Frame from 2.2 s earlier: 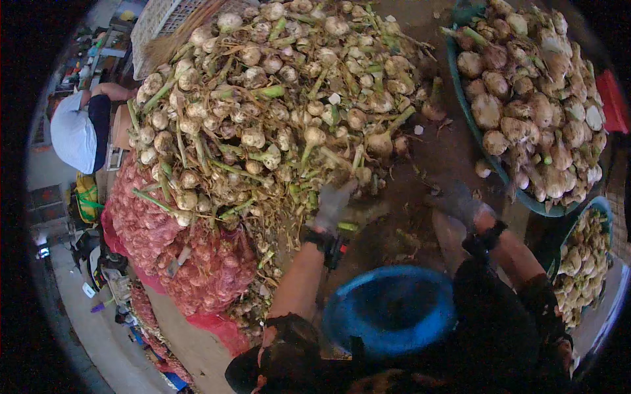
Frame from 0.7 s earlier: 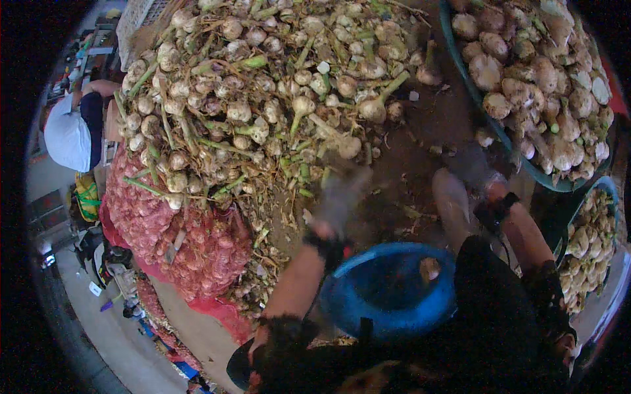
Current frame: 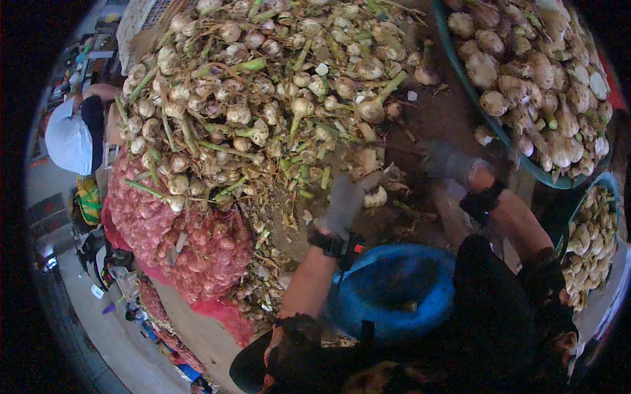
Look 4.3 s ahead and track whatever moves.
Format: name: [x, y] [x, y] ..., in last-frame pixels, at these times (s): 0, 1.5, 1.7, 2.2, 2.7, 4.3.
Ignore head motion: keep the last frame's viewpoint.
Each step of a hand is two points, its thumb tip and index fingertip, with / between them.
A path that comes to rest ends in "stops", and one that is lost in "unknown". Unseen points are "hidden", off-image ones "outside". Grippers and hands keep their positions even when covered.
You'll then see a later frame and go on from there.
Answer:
broad-bladed knife: [410, 146] hidden [399, 136] [363, 166] hidden [373, 157]
garlic bulb with pale stalk: [374, 196] [395, 263] [399, 277] stops
round garlic bulb with green stalk: [302, 107] [302, 107] [292, 119] [340, 159] [338, 194] [401, 295]
small garlic bulb: hidden hidden hidden [315, 136] [315, 136] [344, 153]
left hand: [371, 172]/[373, 172] [306, 135]/[292, 134] [301, 135]/[290, 137] [355, 172]/[346, 161] [353, 195]/[343, 175] [352, 165]/[341, 149]
right hand: [419, 169]/[413, 153] [423, 158]/[425, 145] [411, 158]/[411, 146] [390, 181]/[387, 161] [402, 163]/[401, 158] [407, 168]/[401, 154]

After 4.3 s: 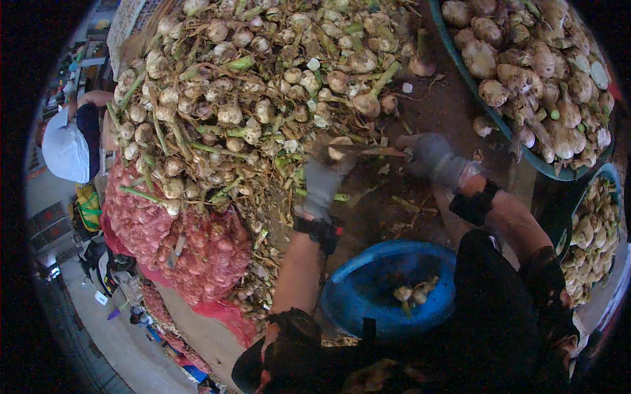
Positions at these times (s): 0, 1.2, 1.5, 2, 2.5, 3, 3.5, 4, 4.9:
broad-bladed knife: [372, 151] [386, 128] hidden hidden hidden [376, 169] hidden hidden hidden
small garlic bulb: [340, 148] [396, 185] [405, 234] [399, 263] [433, 273] stops
large garlic bulb with thick stalk: [367, 104] [367, 104] [367, 104] [376, 129] [361, 163] [370, 153] [386, 253] [423, 290] [423, 290]
left hand: [350, 160]/[339, 143] [393, 220]/[405, 193] [400, 240]/[408, 213] [381, 124]/[378, 127] [350, 143]/[373, 143] [364, 160]/[384, 150] [354, 195]/[373, 187] [333, 135]/[328, 111] [295, 229]/[287, 216]
right hand: [407, 162]/[401, 147] [418, 167]/[408, 150] [452, 164]/[445, 148] [457, 162]/[454, 144] [449, 161]/[446, 143] [413, 170]/[407, 150] [454, 161]/[453, 145] [435, 153]/[435, 136] [435, 158]/[437, 141]

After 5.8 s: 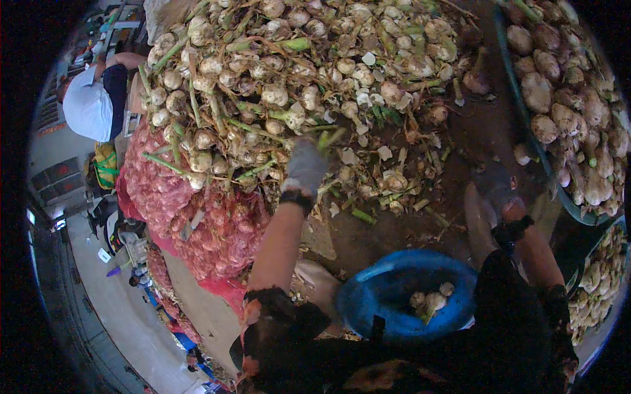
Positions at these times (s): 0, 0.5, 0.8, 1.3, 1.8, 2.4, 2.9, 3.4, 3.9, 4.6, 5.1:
broad-bladed knife: hidden hidden hidden hidden hidden hidden hidden [467, 147] [416, 132] [391, 202] hidden
bunch of small garlic bulbs with stalks: [321, 144] [292, 165] [312, 145] [331, 165] [347, 63] [343, 138] [380, 171] [387, 204] [400, 212] [375, 253] [216, 376]
left hand: [329, 158]/[313, 141] [304, 189]/[296, 175] [322, 155]/[308, 151] [336, 171]/[327, 161] [351, 88]/[343, 71] [327, 134]/[336, 120] [362, 154]/[388, 150] [378, 190]/[396, 180] [403, 214]/[394, 202] [372, 241]/[369, 226] [219, 371]/[219, 366]
right hand: [477, 173]/[481, 159] [470, 171]/[474, 157] [476, 172]/[482, 160] [477, 173]/[480, 161] [470, 177]/[474, 164] [485, 176]/[487, 161] [485, 175]/[483, 154] [466, 184]/[466, 164] [425, 192]/[416, 176] [432, 212]/[430, 190] [450, 197]/[450, 176]

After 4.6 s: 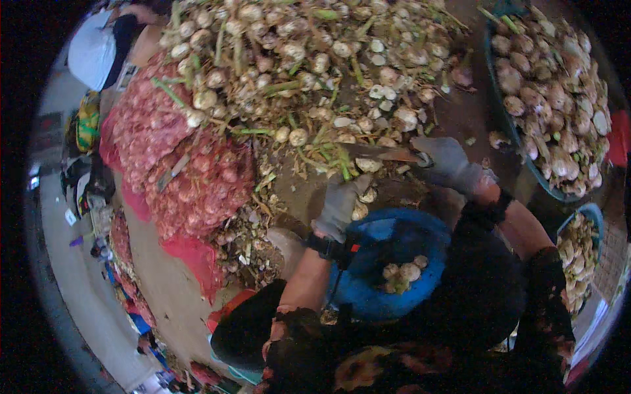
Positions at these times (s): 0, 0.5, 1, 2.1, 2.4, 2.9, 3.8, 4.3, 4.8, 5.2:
broad-bladed knife: [381, 153] hidden hidden hidden [417, 109] [418, 120] [386, 150] [439, 85] [433, 132] [433, 120]
bunch of small garlic bulbs with stalks: [365, 192] [173, 338] hidden hidden hidden hidden hidden hidden hidden hidden
small round garlic bulb: [298, 137] [298, 137] [298, 137] [198, 296] hidden hidden hidden hidden hidden hidden
pale garlic bulb: hidden hidden hidden [343, 140] [343, 140] [363, 127] [375, 148] [418, 133] [406, 172] [389, 266]
left hand: [364, 177]/[361, 167] [177, 332]/[177, 326] [194, 296]/[193, 292] [204, 290]/[201, 290] [262, 213]/[259, 206] [363, 147]/[359, 148] [394, 157]/[394, 147] [405, 139]/[393, 115] [412, 168]/[413, 164] [358, 135]/[369, 120]
right hand: [417, 165]/[416, 146] [431, 160]/[432, 144] [436, 158]/[433, 138] [438, 164]/[438, 147] [431, 149]/[433, 137] [434, 154]/[434, 140] [418, 160]/[411, 141] [430, 117]/[418, 121] [447, 150]/[445, 139] [450, 153]/[452, 144]

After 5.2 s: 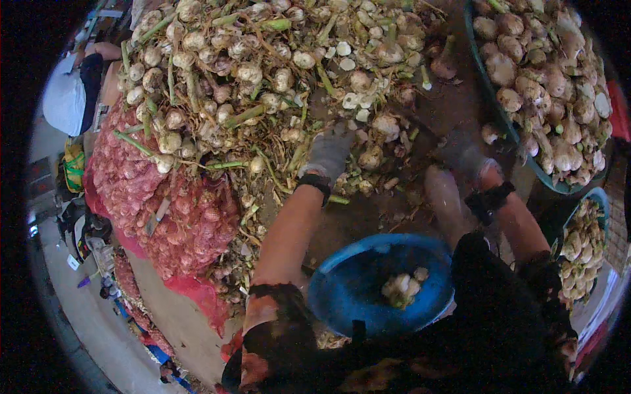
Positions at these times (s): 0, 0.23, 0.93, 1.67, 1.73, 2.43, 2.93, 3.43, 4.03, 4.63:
broad-bladed knife: [421, 124] [413, 131] [388, 154] [388, 155] [392, 153] [424, 132] [400, 150] [368, 174] [393, 152] [381, 158]
dirt-streaked garlic bulb: [293, 137] [299, 139] [336, 157] [360, 162] [341, 171] [391, 278] [391, 278] hidden hidden hidden
tan garlic bulb: [371, 158] [371, 158] hidden hidden hidden [365, 170] [346, 176] [356, 164] [360, 177] [401, 267]
left hand: [341, 154]/[350, 135] [334, 151]/[325, 143] [336, 150]/[348, 139] [375, 168]/[371, 156] [374, 169]/[375, 159] [364, 161]/[370, 162] [347, 159]/[361, 155] [374, 168]/[379, 156] [359, 172]/[380, 164] [391, 163]/[379, 146]
right hand: [443, 159]/[444, 148] [438, 160]/[437, 148] [423, 166]/[418, 151] [413, 164]/[406, 147] [431, 159]/[425, 143] [440, 160]/[441, 148] [441, 160]/[435, 150] [406, 175]/[400, 158] [425, 166]/[421, 154] [438, 170]/[430, 153]

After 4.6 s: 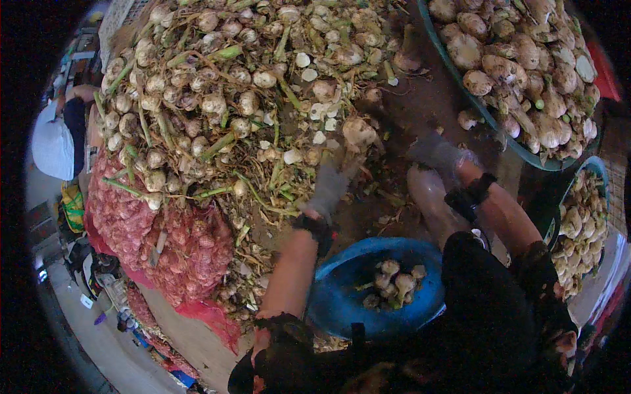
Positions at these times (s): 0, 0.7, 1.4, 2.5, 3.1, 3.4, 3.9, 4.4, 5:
broad-bladed knife: [349, 164] [335, 174] [386, 99] [361, 150] [349, 172] [340, 178] [308, 201] [323, 155] [351, 116]
large pinkish garlic bulb: [359, 133] [322, 162] [352, 176] [346, 277] stops
small garlic bulb with thin stalk: hidden hidden hidden [293, 220] [293, 227] [281, 205] [284, 202] [306, 215] hidden
left hand: [361, 166]/[347, 149] [334, 175]/[342, 164] [360, 183]/[348, 159] [309, 219]/[291, 200] [304, 224]/[290, 210] [299, 211]/[292, 201] [312, 208]/[305, 195] [339, 220]/[345, 193] [313, 191]/[324, 170]
right hand: [413, 163]/[403, 147] [382, 168]/[372, 149] [389, 144]/[387, 136] [389, 168]/[384, 148] [377, 172]/[371, 157] [375, 180]/[366, 166] [351, 189]/[338, 176] [365, 168]/[355, 153] [371, 148]/[366, 136]

